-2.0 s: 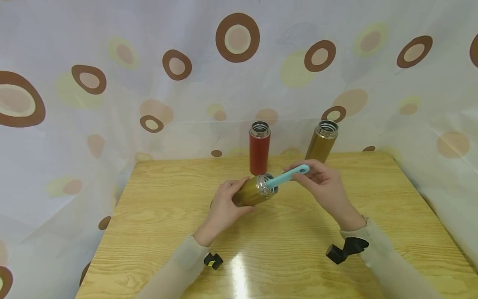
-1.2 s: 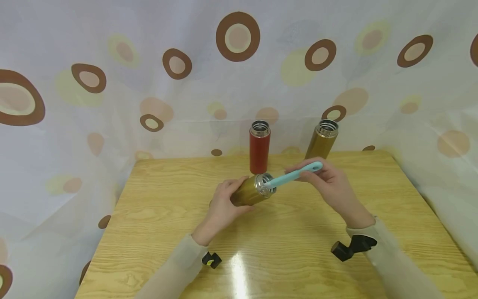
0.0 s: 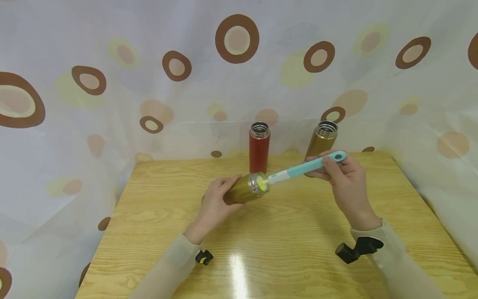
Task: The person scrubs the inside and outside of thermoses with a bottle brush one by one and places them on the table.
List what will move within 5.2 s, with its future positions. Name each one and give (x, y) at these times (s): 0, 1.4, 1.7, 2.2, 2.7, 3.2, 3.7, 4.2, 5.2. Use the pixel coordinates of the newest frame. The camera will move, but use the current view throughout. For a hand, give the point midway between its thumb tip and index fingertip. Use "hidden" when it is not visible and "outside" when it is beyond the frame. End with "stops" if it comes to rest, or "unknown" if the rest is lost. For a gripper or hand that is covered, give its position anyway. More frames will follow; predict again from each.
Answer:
gold thermos: (238, 190) (230, 187) (228, 187) (224, 188) (222, 188) (222, 189) (222, 186) (223, 189) (230, 192)
bottle brush with yellow sponge and blue handle: (288, 174) (299, 168) (299, 168) (303, 165) (311, 161) (303, 164) (307, 169) (308, 169) (310, 157)
left hand: (249, 190) (242, 186) (240, 186) (237, 186) (232, 187) (233, 187) (232, 184) (233, 187) (239, 190)
right hand: (323, 158) (341, 153) (340, 153) (346, 151) (353, 150) (344, 152) (345, 155) (351, 152) (355, 148)

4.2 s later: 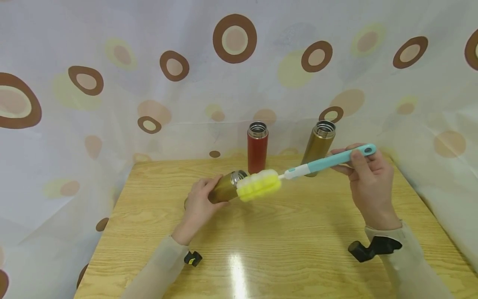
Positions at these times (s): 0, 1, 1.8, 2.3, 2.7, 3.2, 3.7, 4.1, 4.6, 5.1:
bottle brush with yellow sponge and blue handle: (305, 169) (307, 156) (308, 165) (305, 171) (300, 163) (303, 155) (290, 160) (282, 171) (283, 170) (289, 166)
right hand: (348, 152) (352, 147) (348, 152) (348, 153) (347, 150) (349, 148) (332, 165) (315, 186) (313, 186) (318, 181)

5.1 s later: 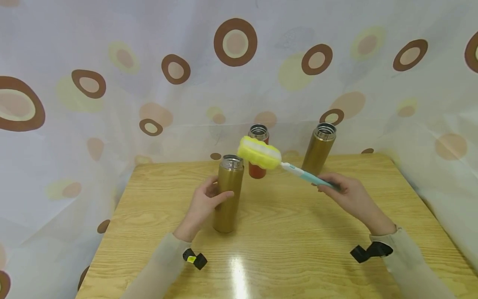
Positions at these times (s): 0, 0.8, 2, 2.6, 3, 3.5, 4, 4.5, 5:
gold thermos: (228, 194) (236, 201) (224, 178) (232, 192) (232, 187) (226, 176) (232, 188) (236, 191) (231, 182)
bottle brush with yellow sponge and blue handle: (290, 168) (285, 174) (278, 202) (283, 169) (279, 178) (276, 200) (277, 177) (282, 166) (275, 190)
left hand: (235, 182) (239, 182) (224, 166) (233, 174) (231, 172) (225, 166) (236, 173) (236, 176) (229, 171)
right hand: (319, 183) (316, 184) (310, 200) (314, 182) (311, 186) (309, 199) (310, 184) (314, 178) (308, 192)

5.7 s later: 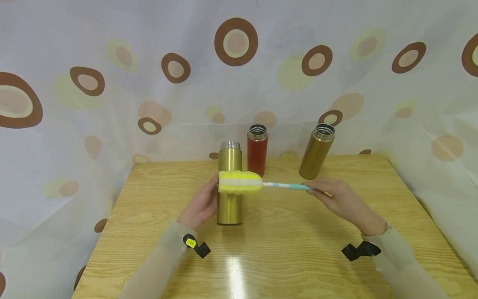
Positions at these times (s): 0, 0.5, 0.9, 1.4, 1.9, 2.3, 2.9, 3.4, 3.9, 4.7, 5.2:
bottle brush with yellow sponge and blue handle: (275, 184) (281, 165) (278, 172) (274, 199) (277, 179) (279, 168) (275, 197) (276, 196) (280, 165) (274, 201) (275, 181)
right hand: (308, 189) (311, 178) (310, 183) (307, 200) (310, 187) (310, 181) (307, 198) (310, 197) (312, 179) (306, 200) (306, 187)

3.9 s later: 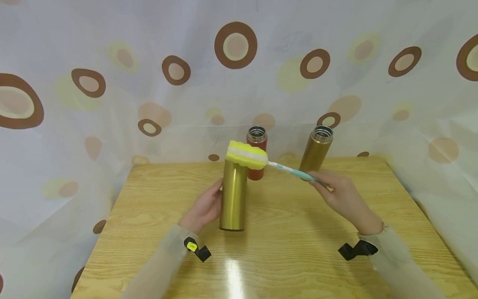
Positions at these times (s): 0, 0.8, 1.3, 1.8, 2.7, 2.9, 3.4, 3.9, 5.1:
gold thermos: (235, 190) (229, 183) (228, 186) (231, 190) (221, 180) (222, 183) (229, 193) (225, 185) (218, 182)
bottle brush with yellow sponge and blue handle: (279, 166) (273, 202) (274, 182) (276, 167) (267, 206) (268, 190) (273, 168) (268, 187) (281, 216)
left hand: (234, 177) (228, 171) (231, 173) (231, 175) (221, 168) (223, 170) (228, 177) (225, 172) (217, 169)
right hand: (311, 180) (305, 201) (305, 188) (306, 179) (298, 202) (300, 193) (304, 180) (300, 193) (313, 209)

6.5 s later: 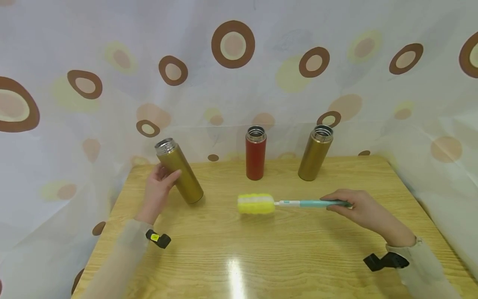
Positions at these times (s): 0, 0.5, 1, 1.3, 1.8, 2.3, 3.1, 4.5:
gold thermos: (180, 172) (164, 165) (158, 161) stops
bottle brush with yellow sponge and blue handle: (294, 203) (298, 203) (301, 207) (302, 204) (302, 203) (305, 197) (310, 200) (314, 202)
left hand: (185, 165) (169, 158) (162, 155) (163, 155) (165, 157) (164, 174) (207, 182) (254, 153)
right hand: (326, 203) (331, 200) (334, 198) (336, 196) (338, 195) (344, 188) (347, 186) (349, 181)

